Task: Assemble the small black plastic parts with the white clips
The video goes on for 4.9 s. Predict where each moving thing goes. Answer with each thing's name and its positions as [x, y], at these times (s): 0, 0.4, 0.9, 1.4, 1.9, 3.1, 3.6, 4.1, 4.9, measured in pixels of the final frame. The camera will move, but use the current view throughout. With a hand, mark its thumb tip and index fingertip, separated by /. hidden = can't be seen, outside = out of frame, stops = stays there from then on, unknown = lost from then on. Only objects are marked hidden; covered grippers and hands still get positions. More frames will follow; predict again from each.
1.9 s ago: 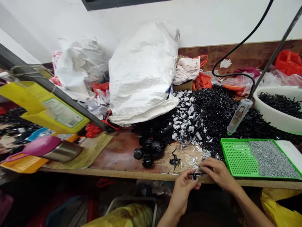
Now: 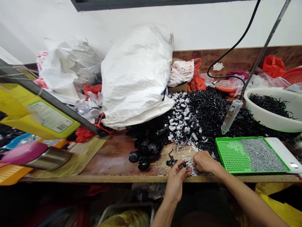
small white plastic clip: [184, 165] [185, 165] [189, 162] [194, 162] [196, 163] [198, 169] [198, 170] [198, 167] [197, 167]
thin black plastic leg piece: [185, 164] [186, 164] [190, 161] [195, 163] hidden hidden hidden hidden hidden
left hand: [188, 164]/[184, 160] [188, 165]/[184, 160] [192, 162]/[189, 157] [198, 164]/[195, 157] [200, 167]/[198, 159] [203, 173]/[201, 165] [202, 174]/[202, 165] [201, 172]/[199, 162] [181, 163]/[177, 157]
right hand: [198, 163]/[197, 164] [200, 164]/[197, 165] [200, 160]/[198, 164] [200, 160]/[195, 161] [202, 162]/[198, 162] [205, 167]/[203, 164] [201, 169]/[202, 168] [205, 176]/[200, 169] [198, 171]/[197, 162]

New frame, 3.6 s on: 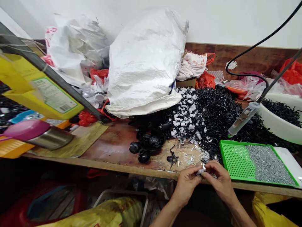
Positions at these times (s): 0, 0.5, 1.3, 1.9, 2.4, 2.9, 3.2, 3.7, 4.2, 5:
small white plastic clip: [201, 172] [200, 168] [199, 168] [204, 168] [193, 171] [196, 174] [196, 175] hidden hidden hidden
round black plastic shell: [144, 156] [144, 156] [144, 156] [141, 158] [188, 172] [195, 176] [196, 178] [195, 177] [195, 173] [197, 173]
left hand: [205, 176]/[205, 167] [204, 175]/[202, 164] [183, 162]/[179, 155] [144, 159]/[139, 151] [191, 177]/[190, 161] [203, 178]/[201, 168] [204, 179]/[203, 170] [202, 179]/[201, 170] [197, 177]/[200, 164] [204, 180]/[203, 162]
right hand: [203, 171]/[204, 170] [207, 179]/[203, 171] [200, 172]/[199, 163] [205, 171]/[203, 161] [193, 176]/[193, 166] [199, 179]/[193, 172] [200, 187]/[194, 172] [201, 184]/[197, 171] [202, 174]/[196, 170] [202, 171]/[200, 167]

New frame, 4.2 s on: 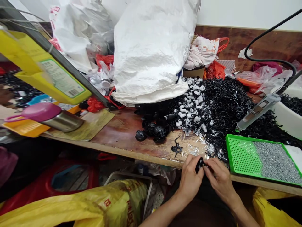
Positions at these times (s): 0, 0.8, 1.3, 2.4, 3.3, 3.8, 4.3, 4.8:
small white plastic clip: hidden hidden hidden [211, 165] [214, 162] [204, 158] [202, 167] [204, 172]
round black plastic shell: [199, 165] [202, 164] [201, 166] [203, 164] [180, 151] stops
left hand: [201, 168]/[205, 156] [208, 171]/[208, 155] [211, 176]/[209, 157] [212, 175]/[208, 155] [184, 152]/[179, 140] [208, 164]/[209, 156] [203, 171]/[207, 168] [205, 175]/[210, 174]
right hand: [207, 165]/[201, 162] [207, 163]/[205, 159] [207, 164]/[204, 162] [214, 162]/[213, 160] [217, 160]/[215, 157] [209, 161]/[206, 156] [209, 160]/[204, 162] [205, 165]/[207, 172]

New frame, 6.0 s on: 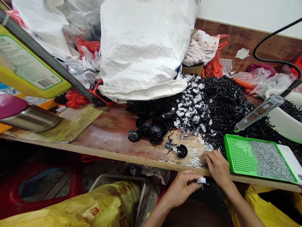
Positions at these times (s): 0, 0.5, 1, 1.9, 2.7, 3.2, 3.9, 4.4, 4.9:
small white plastic clip: [201, 180] [202, 185] [201, 185] [202, 187] [202, 188] [204, 189] [193, 164] [192, 159] [194, 157]
left hand: [202, 184]/[207, 182] [202, 188]/[208, 184] [201, 189]/[208, 185] [202, 190]/[208, 188] [202, 190]/[207, 189] [204, 192]/[209, 189] [197, 168]/[195, 160] [198, 162]/[194, 156] [198, 160]/[195, 151]
right hand: [206, 155]/[204, 156] [204, 163]/[198, 154] [204, 163]/[199, 154] [204, 161]/[200, 151] [205, 161]/[201, 153] [213, 161]/[207, 155] [207, 154]/[205, 158] unknown

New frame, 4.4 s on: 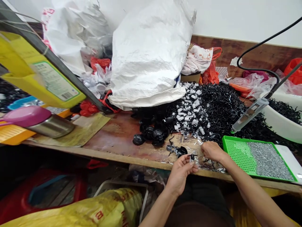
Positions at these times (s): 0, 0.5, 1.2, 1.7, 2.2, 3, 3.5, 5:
small white plastic clip: [192, 159] [193, 157] [196, 157] [199, 158] [199, 160] [201, 167] [211, 163] [199, 169]
round black plastic shell: [182, 152] [182, 152] [182, 152] [182, 152] [182, 152] [182, 152] [182, 152] [196, 168]
left hand: [196, 161]/[193, 156] [197, 160]/[194, 152] [201, 160]/[198, 153] [204, 162]/[202, 155] [202, 163]/[202, 157] [207, 169]/[203, 163] [185, 155]/[178, 147] [202, 174]/[204, 163]

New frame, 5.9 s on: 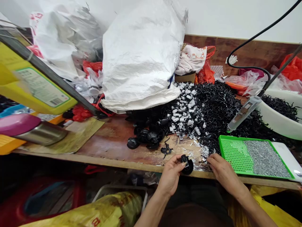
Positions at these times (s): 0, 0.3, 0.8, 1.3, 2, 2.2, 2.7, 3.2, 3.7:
small white plastic clip: [185, 162] [186, 160] [186, 159] [181, 157] hidden hidden hidden hidden hidden
round black plastic shell: [187, 166] [188, 165] [188, 164] [183, 161] [192, 162] [194, 162] [197, 166] [199, 166] [197, 168]
left hand: [187, 162]/[184, 156] [188, 159]/[186, 153] [189, 160]/[187, 154] [183, 156]/[181, 151] [196, 162]/[194, 154] [196, 163]/[194, 155] [195, 166]/[194, 157] [201, 167]/[198, 159] [200, 167]/[199, 160]
right hand: [212, 161]/[206, 163] [205, 154]/[203, 158] [196, 148]/[194, 151] [200, 150]/[198, 154] [196, 165]/[190, 158] [196, 166]/[192, 159] [196, 169]/[192, 160] [200, 170]/[193, 162] [208, 151]/[204, 150]

